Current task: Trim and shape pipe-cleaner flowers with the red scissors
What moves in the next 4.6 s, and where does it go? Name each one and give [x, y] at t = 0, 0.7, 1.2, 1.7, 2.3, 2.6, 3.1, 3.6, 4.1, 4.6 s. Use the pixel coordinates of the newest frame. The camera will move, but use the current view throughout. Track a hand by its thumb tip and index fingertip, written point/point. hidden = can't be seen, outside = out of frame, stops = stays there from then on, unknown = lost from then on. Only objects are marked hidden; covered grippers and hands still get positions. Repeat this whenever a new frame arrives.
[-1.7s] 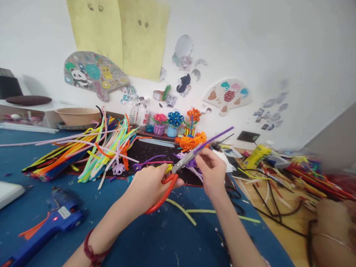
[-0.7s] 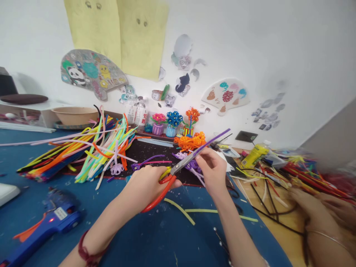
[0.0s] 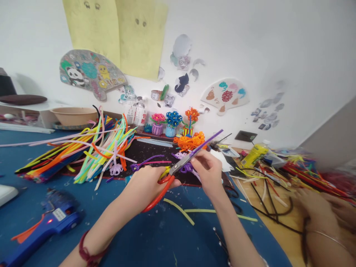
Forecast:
purple pipe-cleaner flower with stem: [197, 151] [196, 153] [193, 154] [195, 152] [194, 154] [193, 154] [194, 155] [192, 155] [190, 156] [190, 158]
left hand: [177, 181]/[162, 186] [173, 180]/[161, 185] [172, 178]/[162, 179] [172, 179]/[163, 178] [172, 181]/[165, 179] [171, 182]/[164, 180] [172, 184]/[159, 188] [170, 182]/[159, 186] [169, 182]/[156, 186] [174, 187]/[163, 188]
right hand: [191, 159]/[191, 162] [188, 162]/[186, 164] [186, 161]/[186, 165] [188, 161]/[186, 163] [185, 164]/[184, 167] [190, 160]/[188, 162] [194, 158]/[194, 164] [190, 159]/[189, 164] [194, 156]/[192, 160] [195, 157]/[194, 164]

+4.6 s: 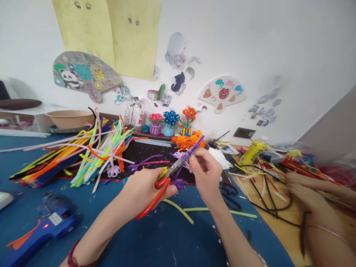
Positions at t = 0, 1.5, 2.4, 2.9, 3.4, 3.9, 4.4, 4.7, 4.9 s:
red and yellow scissors: [168, 174] [165, 172] [166, 174] [166, 173] [144, 181] [119, 190] [121, 191] [133, 161] [146, 142]
purple pipe-cleaner flower with stem: [186, 158] [182, 162] [180, 164] [180, 165] [189, 165] [190, 166] [190, 174] [187, 190] [181, 193]
right hand: [191, 157]/[191, 163] [186, 160]/[185, 166] [184, 161]/[185, 169] [184, 162]/[184, 170] [194, 156]/[195, 161] [195, 154]/[196, 160] [190, 158]/[191, 165] [183, 165]/[185, 172] [179, 169]/[181, 175]

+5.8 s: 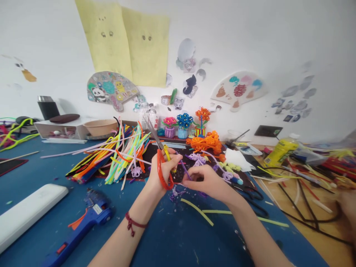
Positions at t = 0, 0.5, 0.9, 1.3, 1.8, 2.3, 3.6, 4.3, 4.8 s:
red and yellow scissors: [160, 146] [160, 147] [158, 146] [153, 146] [148, 146] [147, 147] [148, 142] [139, 142] [134, 146]
purple pipe-cleaner flower with stem: [189, 177] [190, 180] [190, 178] [186, 178] [181, 181] [180, 176] [179, 189] [176, 181] [181, 170]
left hand: [183, 156]/[174, 154] [183, 157]/[174, 154] [180, 156]/[171, 153] [176, 153]/[167, 151] [173, 150]/[164, 150] [172, 150]/[163, 151] [174, 152]/[167, 149] [168, 150]/[160, 145] [156, 144]/[151, 144]
right hand: [183, 183]/[184, 186] [178, 187]/[182, 192] [185, 176]/[185, 181] [183, 191]/[184, 192] [186, 178]/[180, 176] [180, 182]/[182, 181] [186, 192]/[176, 193] [180, 199]/[171, 189] [188, 189]/[188, 160]

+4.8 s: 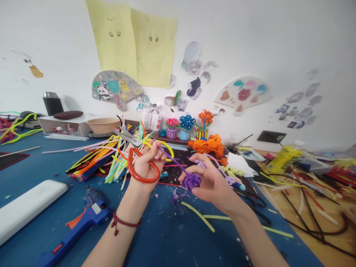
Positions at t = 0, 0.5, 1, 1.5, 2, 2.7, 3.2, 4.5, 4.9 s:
red and yellow scissors: [137, 145] [150, 152] [137, 147] [132, 145] [154, 153] [151, 154] [169, 148] [172, 153] [182, 154]
purple pipe-cleaner flower with stem: [184, 172] [190, 175] [179, 175] [173, 178] [185, 187] [188, 181] [197, 162] [201, 160] [193, 159]
left hand: [160, 144]/[155, 144] [173, 155]/[166, 156] [159, 146]/[155, 146] [155, 144]/[151, 144] [178, 156]/[171, 156] [172, 150]/[171, 153] [195, 163]/[184, 158] [187, 164]/[182, 164] [199, 170]/[189, 164]
right hand: [191, 192]/[192, 162] [194, 193]/[201, 164] [199, 181]/[182, 168] [182, 190]/[170, 180] [190, 205]/[178, 185] [183, 192]/[177, 170] [188, 174]/[185, 160] [194, 170]/[191, 160] [186, 176]/[181, 165]

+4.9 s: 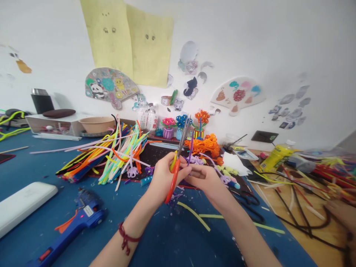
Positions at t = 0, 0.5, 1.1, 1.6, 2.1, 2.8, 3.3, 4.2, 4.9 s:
red and yellow scissors: [178, 154] [166, 151] [172, 153] [164, 148] [160, 146] [182, 161] [186, 164] stops
purple pipe-cleaner flower with stem: [189, 159] [181, 159] [182, 161] [180, 160] [180, 165] [211, 144] [213, 144] [218, 145] [217, 146]
left hand: [194, 170]/[184, 165] [188, 161]/[176, 159] [187, 164]/[178, 160] [186, 161]/[176, 158] [184, 157]/[177, 160] [186, 168]/[177, 169] [192, 173]/[181, 173] [193, 173]/[181, 175] [190, 172]/[181, 172]
right hand: [182, 176]/[177, 165] [181, 176]/[174, 165] [180, 177]/[173, 162] [180, 180]/[176, 162] [187, 177]/[177, 167] [201, 159]/[209, 151] [199, 160]/[208, 150] [199, 161]/[207, 151] [198, 162]/[205, 152]

